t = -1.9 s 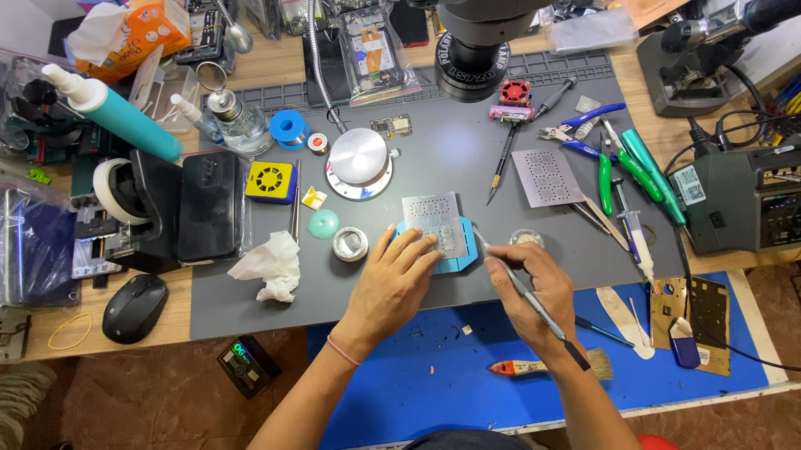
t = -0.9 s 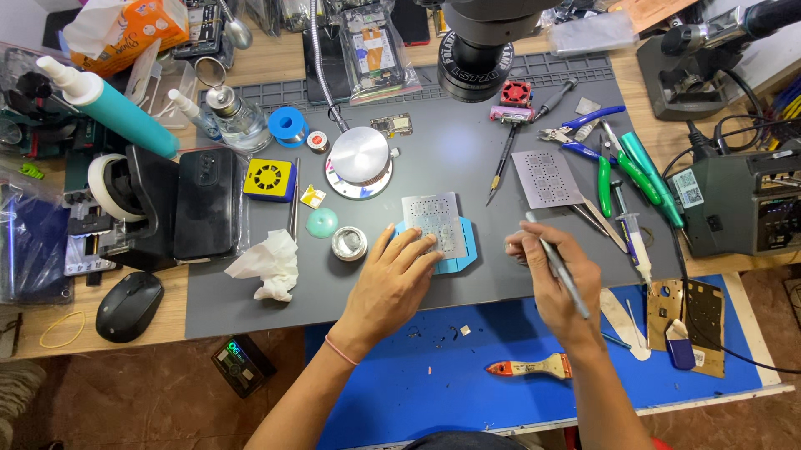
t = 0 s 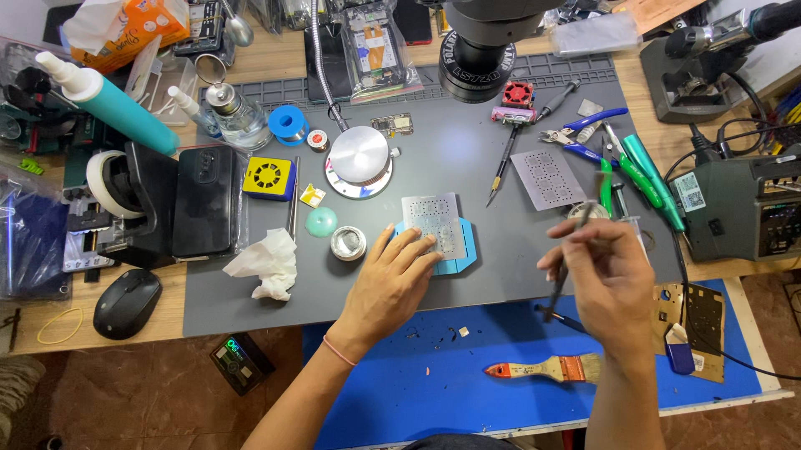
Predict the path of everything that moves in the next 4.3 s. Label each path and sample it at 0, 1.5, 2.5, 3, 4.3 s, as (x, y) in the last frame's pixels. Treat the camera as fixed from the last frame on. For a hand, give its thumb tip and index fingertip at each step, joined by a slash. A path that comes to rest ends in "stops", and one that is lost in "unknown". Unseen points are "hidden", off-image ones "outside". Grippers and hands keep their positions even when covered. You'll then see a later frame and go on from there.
double-ended metal spatula knife: (567, 256) (544, 234) (546, 229) stops
right hand: (568, 242)/(575, 240) (487, 246)/(479, 249) (486, 242)/(479, 254) stops

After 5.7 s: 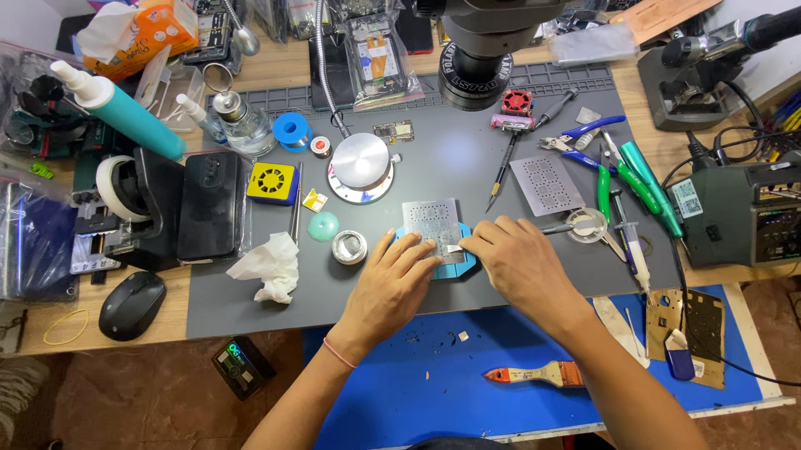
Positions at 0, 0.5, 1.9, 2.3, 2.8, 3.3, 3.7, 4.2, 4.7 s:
double-ended metal spatula knife: (546, 231) (552, 234) (560, 249) (555, 241) (551, 239) (546, 241) (557, 241) (548, 234) (553, 233)

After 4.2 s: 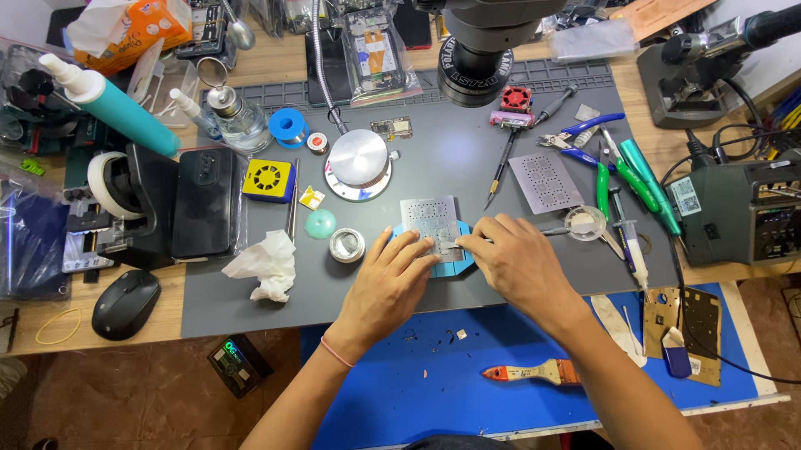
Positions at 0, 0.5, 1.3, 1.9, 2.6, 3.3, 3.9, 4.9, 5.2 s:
double-ended metal spatula knife: (547, 233) (553, 231) (489, 253) (486, 245) (554, 266) (504, 270) (531, 289) (478, 325) (470, 326)
right hand: (471, 245)/(468, 247) (471, 235)/(469, 235) (472, 257)/(472, 245) (469, 256)/(475, 226) (475, 251)/(469, 246) (494, 256)/(482, 247) (476, 259)/(475, 248) (452, 281)/(449, 270) (450, 281)/(449, 274)

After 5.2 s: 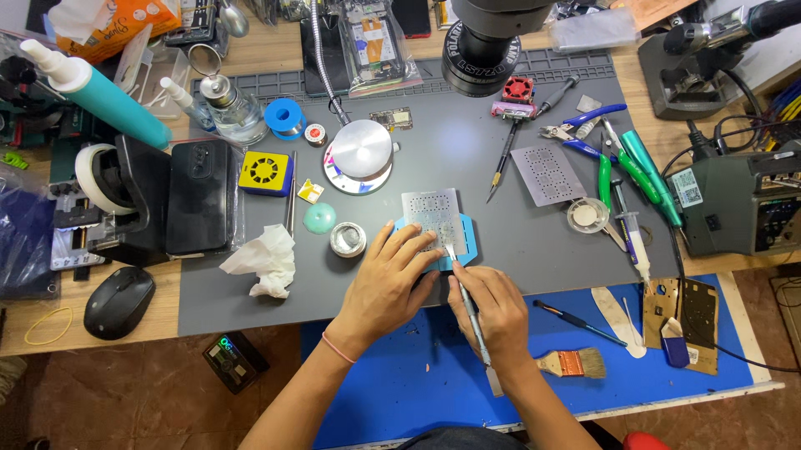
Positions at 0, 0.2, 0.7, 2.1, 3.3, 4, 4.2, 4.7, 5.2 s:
double-ended metal spatula knife: (474, 320) (471, 322) (478, 319) (484, 321) (480, 317) (482, 321) (479, 314) (482, 317) (578, 248)
right hand: (454, 275)/(453, 267) (452, 276)/(451, 269) (455, 274)/(454, 269) (458, 274)/(456, 271) (457, 273)/(454, 271) (456, 277)/(454, 273) (455, 271)/(454, 269) (457, 273)/(457, 273) (516, 243)/(509, 248)

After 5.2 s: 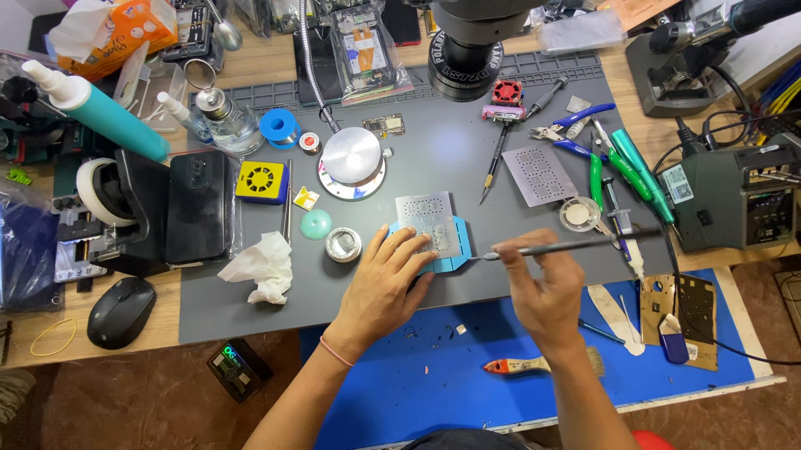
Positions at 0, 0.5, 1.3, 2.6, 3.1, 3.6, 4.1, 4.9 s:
double-ended metal spatula knife: (563, 246) (517, 237) stops
right hand: (505, 243)/(499, 248) (513, 246)/(519, 241) (450, 264)/(446, 238) (453, 271)/(471, 270) (443, 294)/(470, 295) (442, 279)/(470, 273) (434, 288)/(463, 281) (455, 287)/(480, 299)

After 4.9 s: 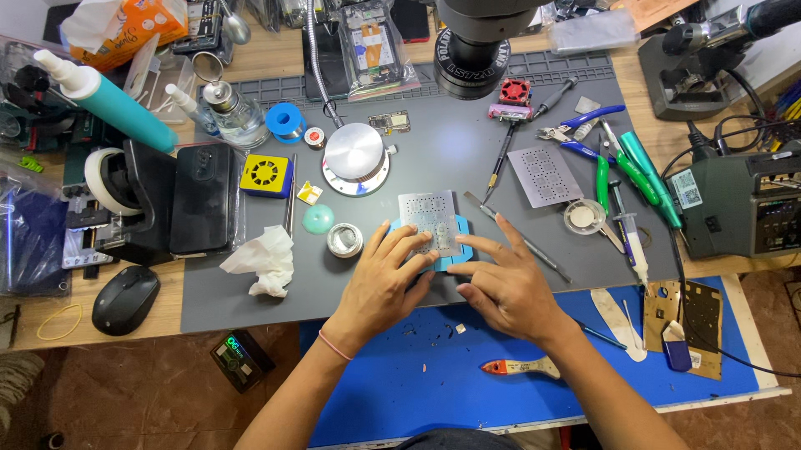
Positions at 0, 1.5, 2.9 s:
left hand: (433, 273)/(434, 261) (430, 257)/(432, 252) (341, 242)/(349, 230)
right hand: (453, 287)/(478, 300) (460, 257)/(456, 245) (504, 231)/(508, 243)

